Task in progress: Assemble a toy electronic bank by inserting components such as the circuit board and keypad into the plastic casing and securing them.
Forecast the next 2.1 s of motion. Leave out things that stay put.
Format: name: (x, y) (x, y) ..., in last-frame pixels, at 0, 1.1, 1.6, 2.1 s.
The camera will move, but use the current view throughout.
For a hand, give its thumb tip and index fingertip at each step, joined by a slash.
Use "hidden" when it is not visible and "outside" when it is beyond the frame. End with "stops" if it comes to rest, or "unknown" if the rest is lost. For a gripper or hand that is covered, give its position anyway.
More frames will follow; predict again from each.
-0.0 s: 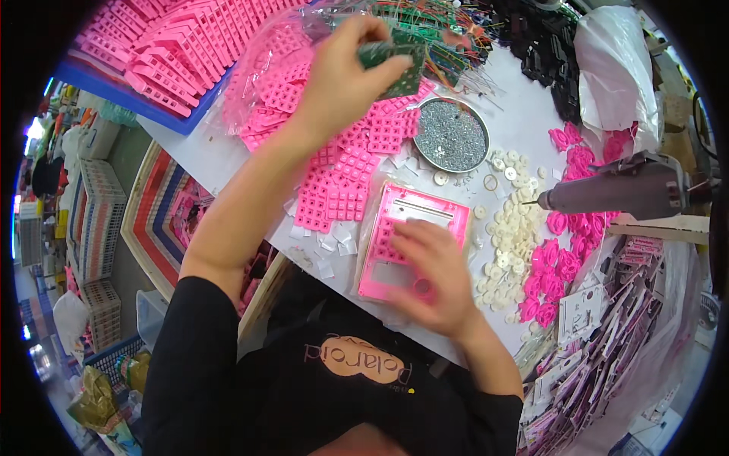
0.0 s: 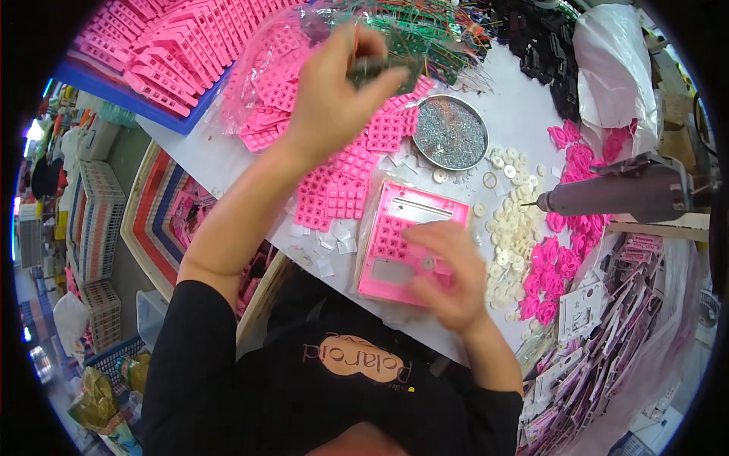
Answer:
green and brown circuit board with wires: (387, 72) (340, 202) (341, 208) (345, 238)
left hand: (392, 81)/(382, 62) (328, 203)/(347, 182) (327, 200)/(361, 186) (333, 246)/(346, 236)
right hand: (397, 283)/(401, 225) (445, 222)/(436, 206) (407, 226)/(412, 194) (448, 336)/(440, 343)

